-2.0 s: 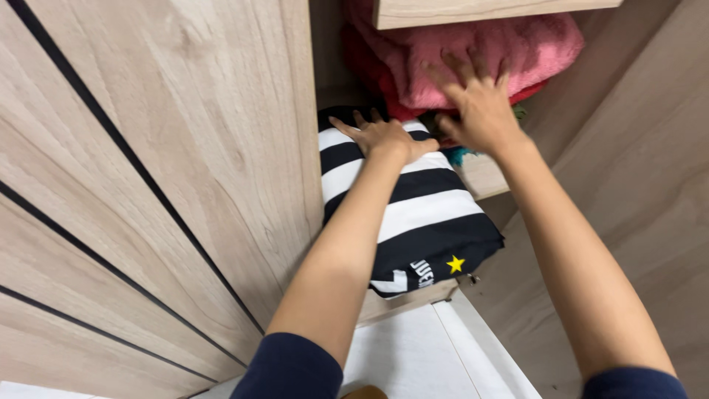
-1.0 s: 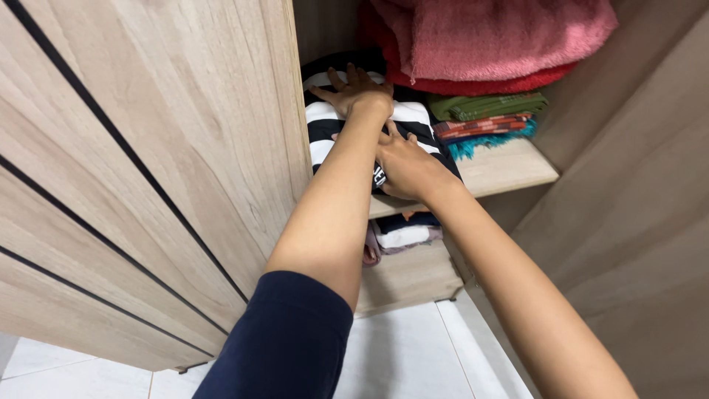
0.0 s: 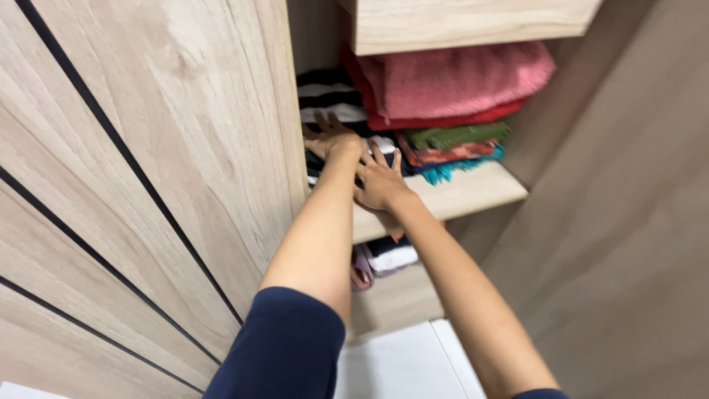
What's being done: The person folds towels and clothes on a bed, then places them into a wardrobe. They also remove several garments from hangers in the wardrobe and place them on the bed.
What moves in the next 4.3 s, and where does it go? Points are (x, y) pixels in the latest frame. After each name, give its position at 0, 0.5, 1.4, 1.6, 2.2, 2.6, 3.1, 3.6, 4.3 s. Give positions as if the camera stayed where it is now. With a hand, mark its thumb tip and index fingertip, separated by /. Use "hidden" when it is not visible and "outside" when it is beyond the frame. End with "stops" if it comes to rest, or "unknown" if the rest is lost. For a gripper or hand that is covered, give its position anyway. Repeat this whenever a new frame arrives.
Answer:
black and white striped cloth: (346, 127) (383, 176) stops
left hand: (364, 147)/(327, 110) (459, 168)/(445, 164) unknown
right hand: (344, 188)/(343, 158) (545, 294)/(545, 265) unknown

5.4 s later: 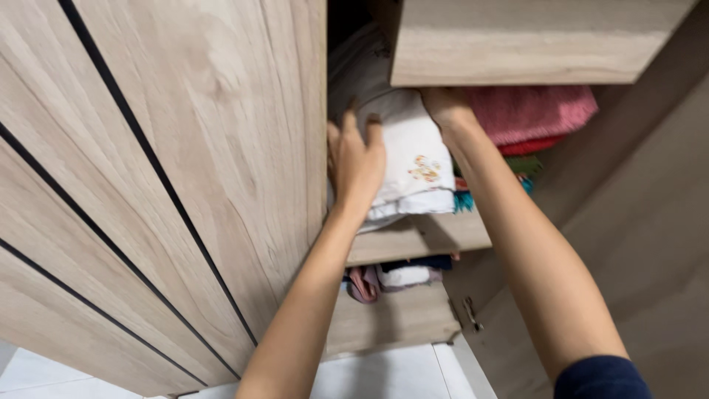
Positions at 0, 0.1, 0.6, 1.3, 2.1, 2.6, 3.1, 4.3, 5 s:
white embroidered folded cloth: (393, 144) (377, 112) (365, 118) (362, 129) (387, 159) stops
left hand: (373, 118)/(348, 105) (392, 117)/(364, 107) (414, 161)/(391, 112) (384, 161)/(387, 129) (621, 292)/(597, 232) outside outside unknown
right hand: (415, 76)/(415, 66) (393, 68)/(393, 59) (372, 85)/(382, 73) (331, 93)/(336, 71) (648, 236)/(624, 208) unknown

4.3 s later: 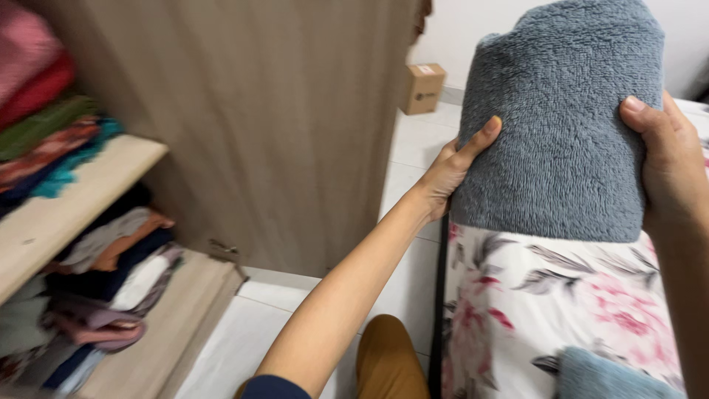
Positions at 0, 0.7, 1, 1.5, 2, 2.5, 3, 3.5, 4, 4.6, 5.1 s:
grey folded towel: (559, 127) outside outside outside outside outside outside stops
light blue small towel: (615, 377) (615, 377) (615, 377) (615, 377) (615, 377) (615, 377) (615, 377) (615, 377) outside (675, 224) outside
left hand: (494, 125)/(499, 135) outside/(35, 176) outside outside outside outside (28, 186)/(2, 165) (504, 341)/(513, 323) (582, 392)/(542, 353) (567, 205)/(574, 206) outside
right hand: (633, 105)/(614, 82) (94, 149)/(110, 131) outside outside outside outside (5, 186)/outside (590, 376)/(588, 322) outside/(595, 393) (670, 226)/(677, 189) outside

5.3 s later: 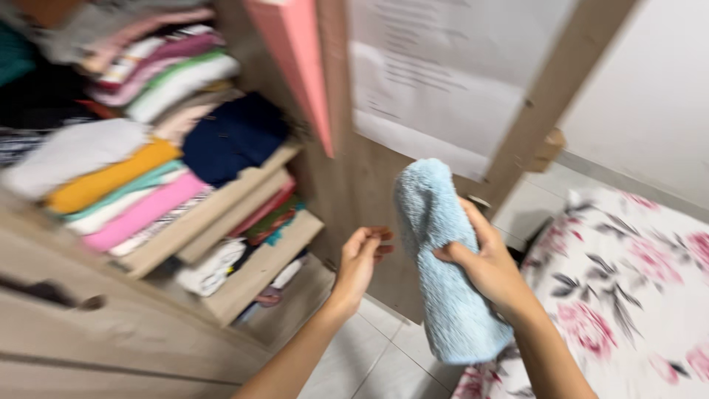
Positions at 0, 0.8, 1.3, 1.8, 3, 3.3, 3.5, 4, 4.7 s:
light blue small towel: (449, 260) outside outside outside outside outside outside outside (200, 269)
wooden wardrobe door with black stripes: (97, 381) (97, 381) (97, 381) (97, 381) outside outside outside outside outside
left hand: (374, 236)/(386, 232) outside outside outside outside unknown
right hand: (440, 249)/(440, 199) outside outside outside outside outside unknown

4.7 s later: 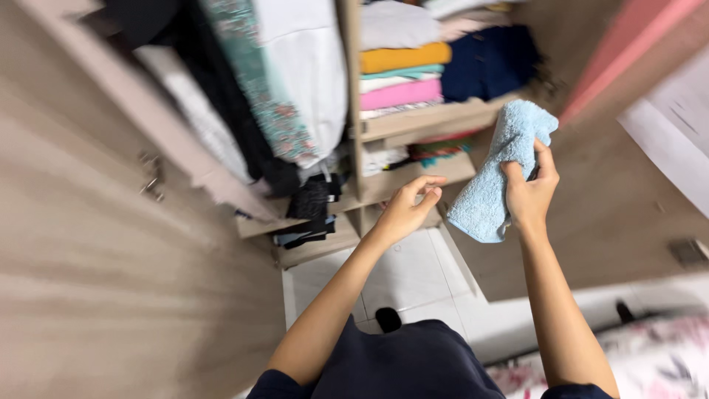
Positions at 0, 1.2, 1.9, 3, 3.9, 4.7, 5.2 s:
light blue small towel: (501, 172) outside outside stops
white blouse on pink hanger: (305, 72) (305, 72) (305, 72) (305, 72) outside (421, 140) (548, 373)
left hand: (439, 192)/(444, 180) outside outside outside unknown
right hand: (507, 161)/(520, 138) outside outside outside unknown

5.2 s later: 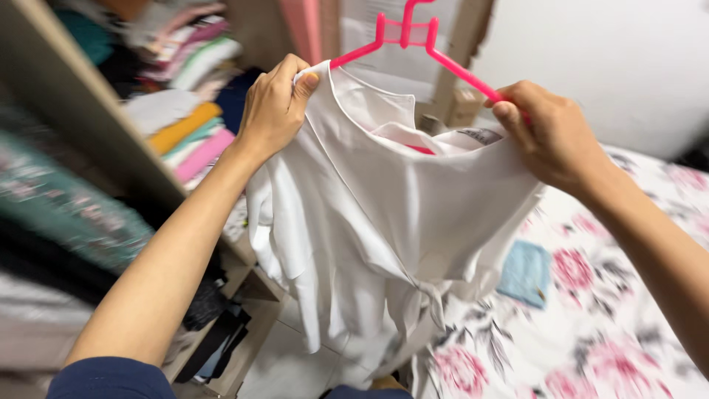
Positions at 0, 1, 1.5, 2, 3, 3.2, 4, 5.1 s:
white blouse on pink hanger: (393, 216) (514, 274) (527, 346) (530, 381) (554, 312) (554, 312) hidden hidden
green floral garment on yellow hanger: (67, 205) (67, 205) (67, 205) (67, 205) (67, 205) (67, 205) (67, 205) outside
left hand: (318, 71)/(307, 76) (523, 188)/(514, 184) (597, 270)/(559, 267) (612, 325)/(601, 321) (516, 169)/(518, 164) (451, 98)/(454, 91) unknown
right hand: (499, 109)/(499, 100) (591, 281)/(585, 298) (609, 386)/outside outside (581, 175)/(575, 167) (503, 77)/(492, 74) outside unknown

